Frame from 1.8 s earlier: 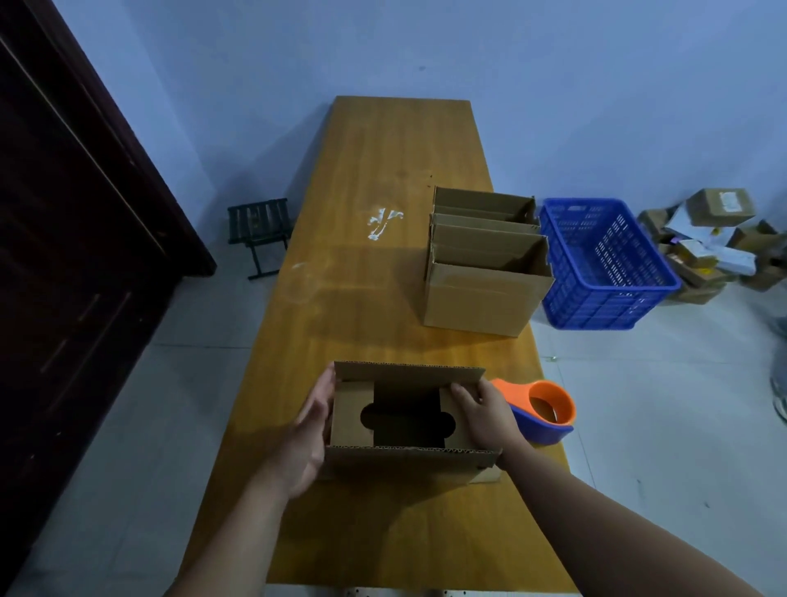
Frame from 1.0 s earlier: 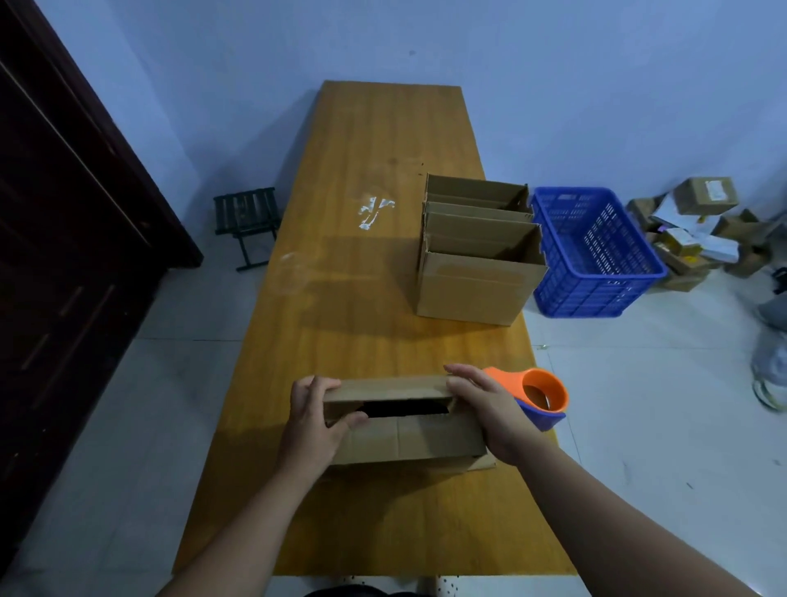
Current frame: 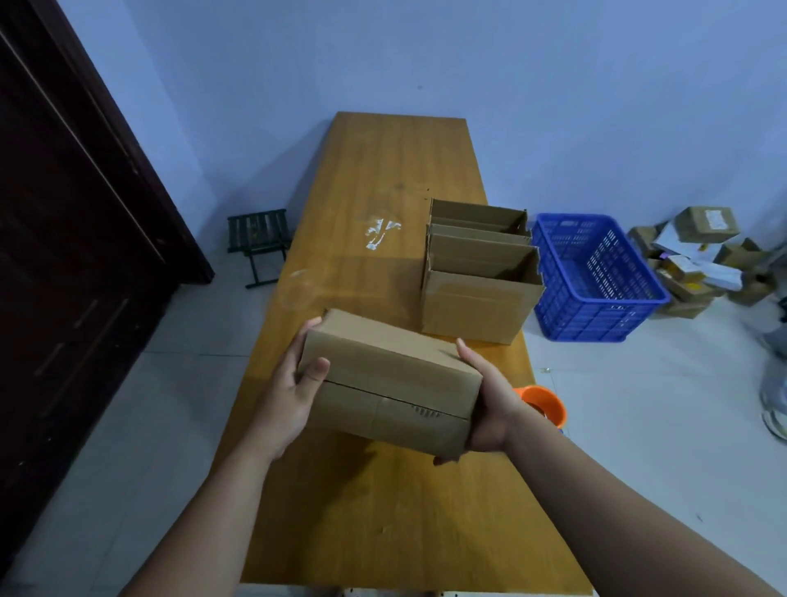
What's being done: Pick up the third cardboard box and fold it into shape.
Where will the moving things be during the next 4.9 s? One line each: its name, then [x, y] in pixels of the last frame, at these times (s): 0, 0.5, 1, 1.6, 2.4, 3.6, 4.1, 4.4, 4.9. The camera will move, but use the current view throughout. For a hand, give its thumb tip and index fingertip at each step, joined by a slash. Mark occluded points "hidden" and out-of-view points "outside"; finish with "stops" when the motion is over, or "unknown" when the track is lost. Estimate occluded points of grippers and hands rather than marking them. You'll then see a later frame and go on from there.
brown cardboard box: [389, 384] [371, 355] [389, 330] [369, 377] [385, 404] [387, 396] stops
left hand: [324, 362]/[319, 311] [300, 334]/[271, 353] [315, 357]/[331, 358] [301, 403]/[323, 406] [320, 340]/[322, 360] [374, 406]/[337, 368] [366, 383]/[345, 366] [363, 433]/[354, 388] [345, 406]/[311, 364]
right hand: [450, 344]/[426, 384] [432, 347]/[420, 358] [414, 353]/[488, 303] [417, 439]/[453, 333] [436, 402]/[447, 370] [415, 387]/[420, 316] [448, 378]/[432, 374] [460, 370]/[436, 369] [424, 415]/[447, 357]

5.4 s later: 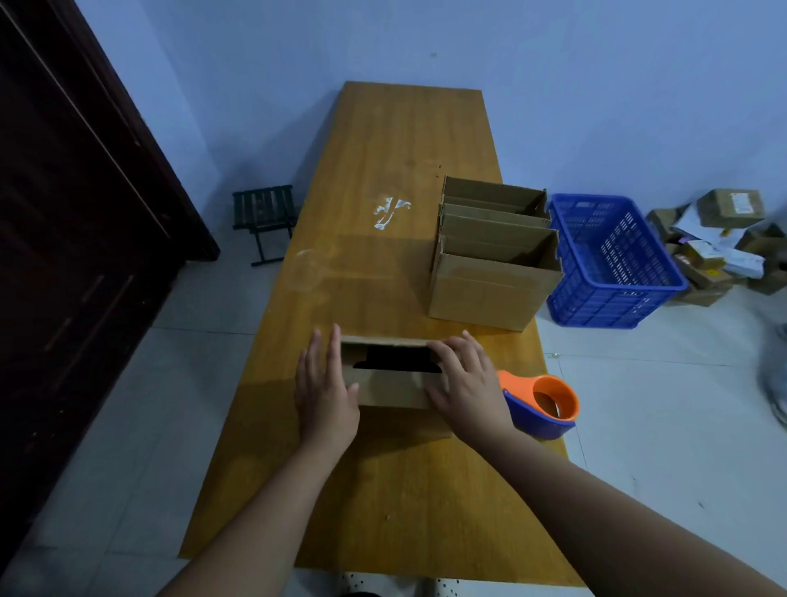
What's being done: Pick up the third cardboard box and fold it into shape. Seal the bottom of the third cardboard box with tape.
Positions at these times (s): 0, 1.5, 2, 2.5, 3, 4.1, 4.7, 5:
brown cardboard box: [391, 385] [404, 374] [391, 383] [378, 392] stops
orange and blue tape dispenser: [540, 404] [512, 380] [433, 347] [399, 355] [391, 351] [380, 330] [389, 335] [413, 338]
left hand: [355, 382]/[332, 322] [389, 395]/[388, 369] [391, 378]/[396, 357] [354, 312]/[361, 328] [337, 321]/[345, 321] [336, 333]/[342, 324] [335, 323]/[342, 317] [334, 323]/[344, 328]
right hand: [426, 379]/[429, 338] [504, 401]/[521, 363] [447, 380]/[414, 345] [410, 381]/[382, 341] [405, 368]/[379, 332] [385, 336]/[395, 291] [406, 367]/[417, 326] [410, 374]/[432, 341]

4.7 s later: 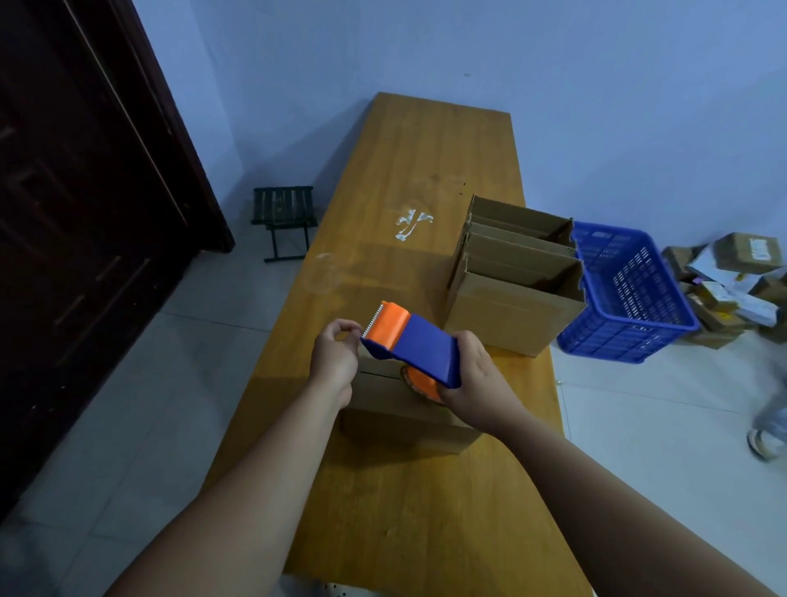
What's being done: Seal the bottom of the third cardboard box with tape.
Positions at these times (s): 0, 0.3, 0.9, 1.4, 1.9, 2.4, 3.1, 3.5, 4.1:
orange and blue tape dispenser: [414, 350] [438, 356] [421, 351] [412, 350] [413, 357] [404, 359] [405, 360] [406, 359] [401, 355]
left hand: [356, 330]/[364, 326] [355, 331]/[364, 337] [335, 352]/[340, 351] [328, 352]/[335, 345] [331, 358]/[340, 354] [324, 362]/[334, 357] [337, 388]/[334, 386] [329, 371]/[337, 386] [351, 357]/[347, 360]
right hand: [424, 383]/[439, 343] [429, 391]/[452, 360] [418, 384]/[435, 349] [409, 377]/[430, 349] [408, 381]/[429, 354] [401, 387]/[419, 359] [403, 390]/[423, 357] [405, 386]/[427, 356] [392, 385]/[419, 358]

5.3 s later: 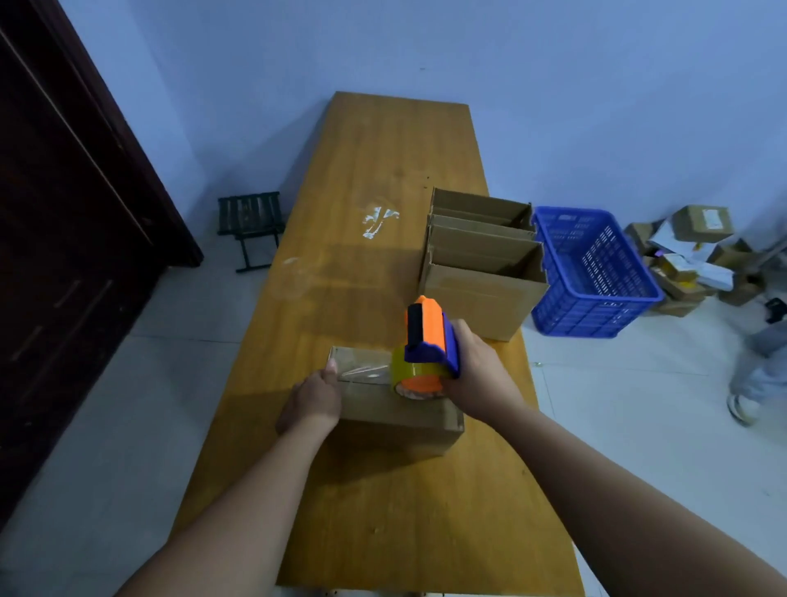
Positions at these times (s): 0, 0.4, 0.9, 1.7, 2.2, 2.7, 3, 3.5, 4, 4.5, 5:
brown cardboard box: [393, 404] [396, 397] [398, 395] [403, 395] [416, 394] [387, 387] stops
orange and blue tape dispenser: [425, 350] [477, 358] [487, 364] [499, 391] [496, 402] [475, 398] [496, 390] [493, 405] [485, 390] [507, 392] [513, 397]
left hand: [328, 355]/[326, 376] [330, 354]/[326, 377] [331, 356]/[323, 377] [333, 355]/[324, 384] [365, 366]/[360, 328] [430, 377]/[420, 345] [435, 378]/[421, 345] [427, 373]/[422, 343] stops
right hand: [424, 373]/[431, 333] [480, 381]/[483, 355] [488, 378]/[496, 340] [498, 402]/[509, 376] [483, 412]/[501, 387] [467, 415]/[483, 387] [492, 409]/[501, 367] [499, 419]/[507, 390] [501, 395]/[492, 344] [494, 387]/[515, 380] [473, 395]/[487, 388]

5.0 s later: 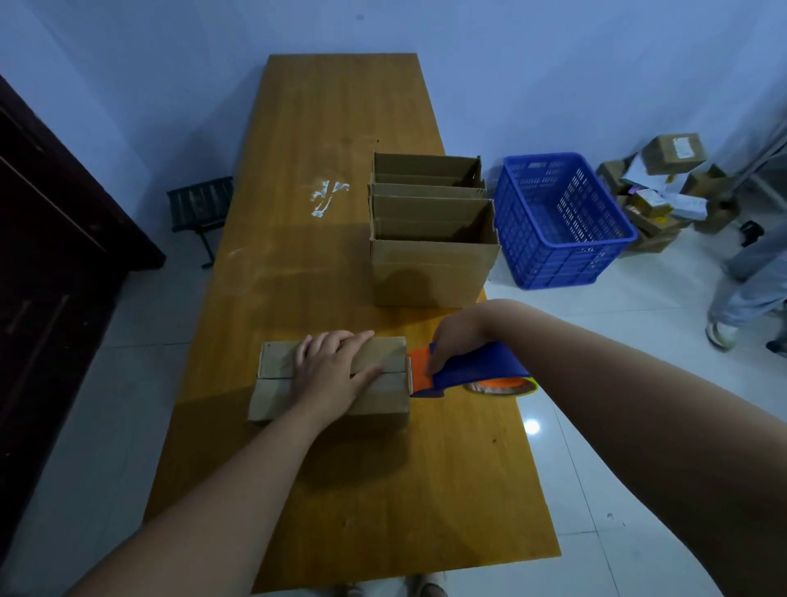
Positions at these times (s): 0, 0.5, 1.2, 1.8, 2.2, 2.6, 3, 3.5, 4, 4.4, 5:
brown cardboard box: [332, 382] [330, 380] [328, 377] [330, 379] [318, 384] [320, 422] [317, 412] [310, 407] [315, 365] [279, 365] [279, 365]
orange and blue tape dispenser: [470, 370] [465, 368] [490, 399] [470, 402] [443, 356] [362, 354] [353, 382] [347, 386] [362, 383] [363, 378] [352, 359]
left hand: [380, 356]/[369, 324] [381, 356]/[370, 323] [380, 355]/[370, 322] [386, 387]/[418, 361] [386, 362]/[386, 336] [335, 342]/[322, 323] [313, 334]/[310, 321] [329, 437]/[327, 381] [325, 392]/[334, 381] [261, 330]/[330, 354] [306, 366]/[308, 372]
right hand: [427, 375]/[444, 364] [408, 364]/[442, 360] [444, 393]/[465, 367] [432, 401]/[452, 371] [419, 335]/[446, 323] [345, 334]/[344, 320] [350, 349]/[343, 347] [318, 374]/[327, 342] [341, 383]/[329, 352] [338, 383]/[327, 355] [316, 349]/[315, 336]

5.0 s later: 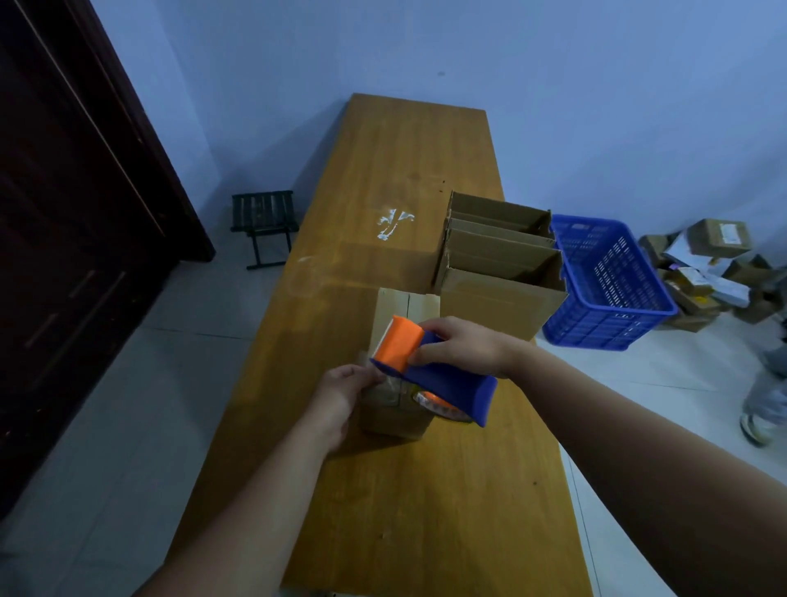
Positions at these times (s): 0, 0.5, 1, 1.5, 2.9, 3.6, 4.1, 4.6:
brown cardboard box: [400, 366] [400, 366] [400, 366] [400, 366] [400, 366] [400, 366] [400, 366] [398, 339]
orange and blue tape dispenser: [433, 372] [425, 363] [463, 368] [450, 374] [418, 368] [419, 363] [419, 364] [424, 367]
left hand: [380, 372]/[382, 377] [370, 371]/[377, 377] [372, 366]/[382, 375] [362, 381]/[366, 395] [343, 381]/[345, 399] [335, 411]/[345, 416] [329, 377]/[337, 360] [379, 349]/[364, 365]
right hand: [404, 356]/[399, 345] [418, 422]/[428, 315] [452, 389]/[472, 353] [446, 396]/[460, 353] [426, 388]/[442, 366] [426, 384]/[444, 359] [425, 386]/[442, 363] [420, 389]/[435, 364]

